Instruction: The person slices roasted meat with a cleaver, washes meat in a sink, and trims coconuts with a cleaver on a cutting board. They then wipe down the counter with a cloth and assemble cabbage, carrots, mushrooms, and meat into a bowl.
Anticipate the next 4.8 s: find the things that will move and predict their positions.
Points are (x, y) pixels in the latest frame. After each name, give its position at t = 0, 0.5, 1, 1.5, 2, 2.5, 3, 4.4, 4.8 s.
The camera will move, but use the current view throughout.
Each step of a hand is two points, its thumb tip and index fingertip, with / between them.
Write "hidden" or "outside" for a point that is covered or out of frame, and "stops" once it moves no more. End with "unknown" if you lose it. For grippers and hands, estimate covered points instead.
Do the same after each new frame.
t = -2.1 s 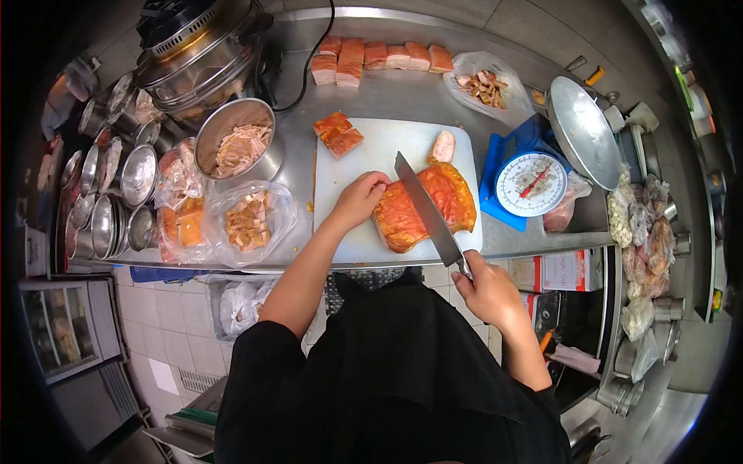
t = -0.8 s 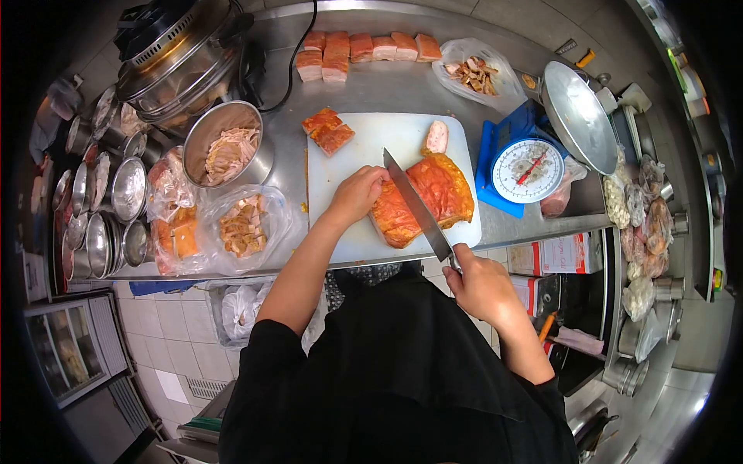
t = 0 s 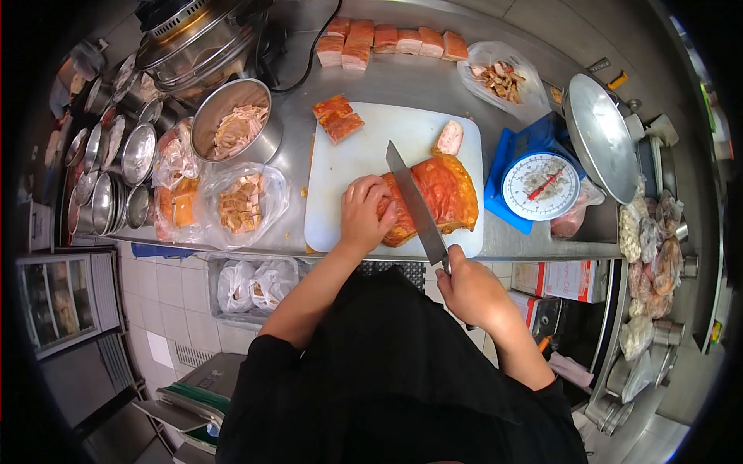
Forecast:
long chef's knife with steel handle: (420, 211) (406, 204) (390, 174) (406, 205) (401, 196) (409, 210) (403, 196) (416, 212) (412, 202)
left hand: (392, 203)/(387, 192) (391, 204)/(385, 189) (389, 205)/(384, 189) (390, 204)/(387, 188) (389, 203)/(386, 188) (389, 203)/(385, 189) (388, 197)/(382, 185) (441, 124)/(428, 90) (439, 159)/(435, 136)
right hand: (442, 270)/(455, 263) (430, 262)/(445, 255) (405, 207)/(419, 205) (430, 263)/(443, 255) (422, 249)/(435, 231) (447, 289)/(456, 267) (434, 257)/(441, 241) (423, 249)/(429, 234) (428, 242)/(433, 228)

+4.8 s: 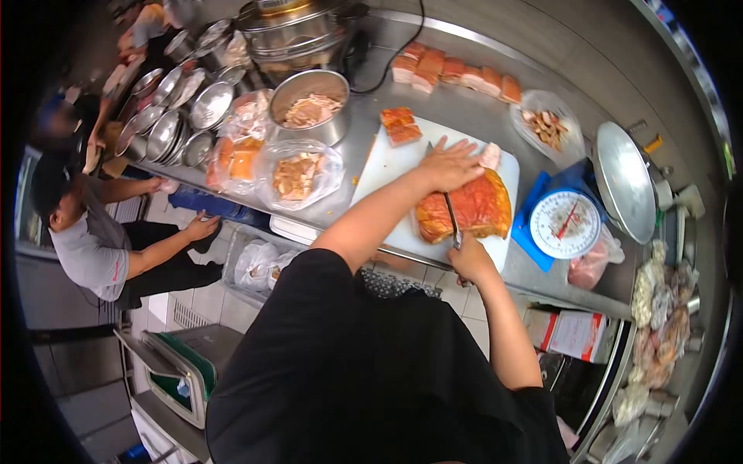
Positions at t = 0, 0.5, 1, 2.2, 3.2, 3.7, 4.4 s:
long chef's knife with steel handle: (449, 209) (451, 197) (448, 225) stops
metal faucet handle: hidden hidden hidden (666, 206) (633, 172) (624, 166) (624, 166)
left hand: (480, 174)/(480, 157) (443, 237)/(445, 189) (428, 228)/(425, 183) (566, 298)/(569, 289) (635, 190)/(637, 172) (617, 177)/(617, 183) (607, 183)/(607, 184)
right hand: (456, 246)/(462, 237) (454, 247)/(462, 239) (478, 268)/(480, 270) (491, 377)/(487, 376) (556, 374)/(554, 375) (561, 369)/(558, 369) (572, 359)/(570, 359)

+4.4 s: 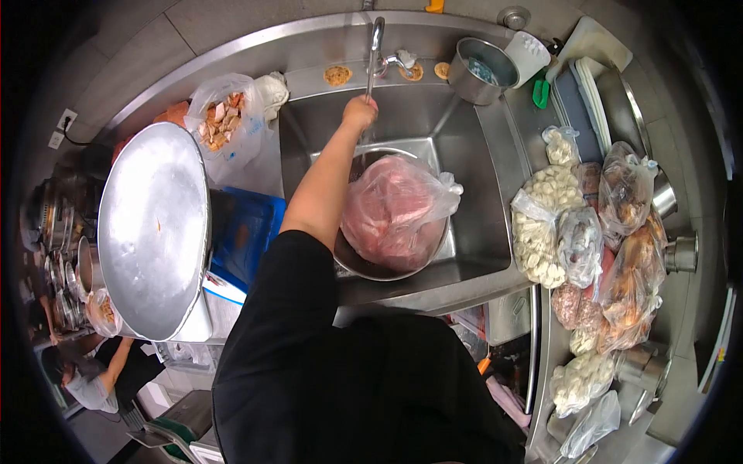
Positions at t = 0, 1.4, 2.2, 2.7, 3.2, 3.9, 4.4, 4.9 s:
left hand: (373, 107)/(375, 108) (389, 138)/(387, 130) (281, 426)/(276, 418) (257, 459)/(262, 457) outside outside outside unknown
right hand: (457, 348)/(456, 347) (459, 319)/(458, 321) (336, 334)/(340, 334) (265, 378)/(268, 377) (195, 365)/(197, 363) (165, 384)/(166, 381) (149, 393)/(150, 391) (133, 396)/(135, 394)

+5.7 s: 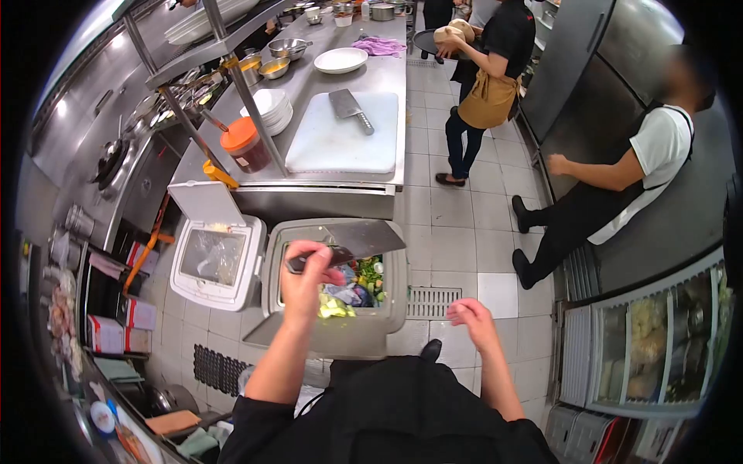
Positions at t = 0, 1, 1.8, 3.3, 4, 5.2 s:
cleaver with dark handle: (354, 242) (462, 170) (465, 96) (449, 75) (398, 32) (416, 47)
all-steel cleaver: (348, 108) (348, 108) (358, 79) (368, 79) stops
purple cloth: (378, 46) (378, 46) (378, 46) (386, 44) (396, 47) (389, 58)
left hand: (322, 247)/(320, 245) (381, 124)/(367, 121) (390, 78)/(380, 78) (387, 52)/(380, 47) (389, 48)/(398, 46) (373, 31)/(368, 42)
right hand: (459, 304)/(452, 304) (486, 194)/(486, 192) (487, 113)/(486, 112) (468, 89)/(470, 90) (410, 57)/(412, 52) (438, 69)/(439, 69)

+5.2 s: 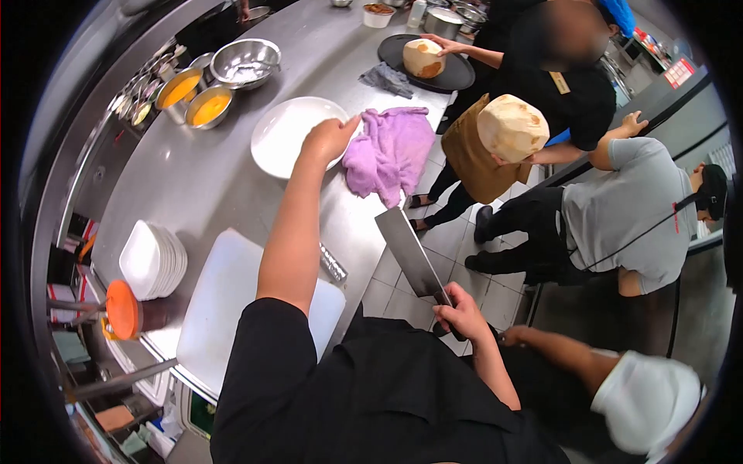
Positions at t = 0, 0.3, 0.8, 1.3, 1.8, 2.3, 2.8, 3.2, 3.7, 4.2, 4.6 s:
cleaver with dark handle: (412, 258) (351, 322) (281, 374) (271, 394) (271, 394) (271, 394) (260, 368) (259, 360) (315, 344) (242, 408) hidden
peeled young coconut: (512, 128) (512, 128) (512, 128) (401, 202) (390, 378) (290, 447) (237, 444) (239, 448) (237, 414) (231, 414) (230, 411)
left hand: (358, 118)/(343, 136) (238, 213)/(253, 239) (312, 243)/(314, 231) (353, 142)/(375, 153) (299, 351)/(289, 309) (261, 429)/(230, 417) (231, 430)/(206, 414) (254, 431)/(217, 436) (239, 418)/(206, 406) (256, 417)/(231, 423) (250, 438)/(240, 437)
right hand: (435, 305)/(440, 298) (405, 337)/(403, 325) (314, 360)/(306, 346) (420, 281)/(392, 271) (390, 336)/(361, 341) (294, 414)/(290, 401) (304, 366)/(297, 350) (304, 357)/(284, 344) (373, 357)/(365, 334) (298, 414)/(294, 395) outside

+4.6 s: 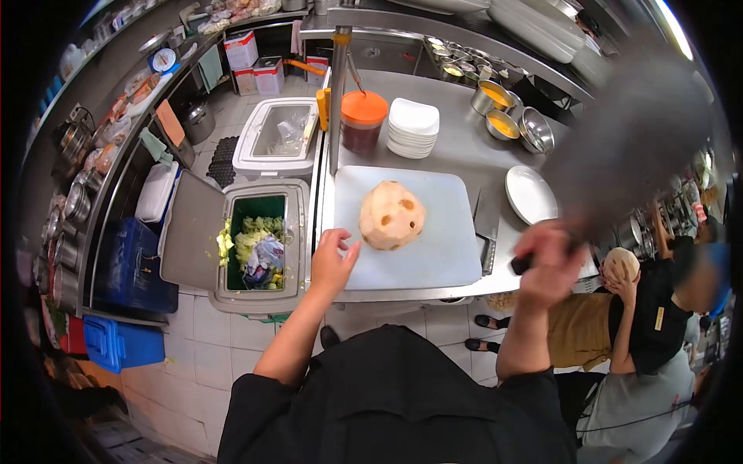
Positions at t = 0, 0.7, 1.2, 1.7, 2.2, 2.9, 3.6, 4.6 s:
cleaver with dark handle: (615, 157) (406, 209) (408, 196) (411, 204) (412, 189) (426, 210) (469, 181) (414, 208)
peeled young coconut: (391, 216) (394, 215) (402, 210) (405, 209) (404, 211) (405, 213) (405, 213) (389, 195)
left hand: (358, 242)/(348, 233) (378, 233)/(370, 220) (388, 218)/(378, 206) (392, 199)/(391, 192) (393, 201)/(387, 192) (369, 285)/(367, 279) (317, 322)/(318, 322) (382, 199)/(371, 185)
right hand: (548, 234)/(535, 236) (409, 256)/(419, 256) (405, 246)/(413, 247) (402, 254)/(409, 254) (412, 223)/(422, 228) (420, 261)/(425, 256) (457, 246)/(462, 244) (386, 245)/(388, 252)

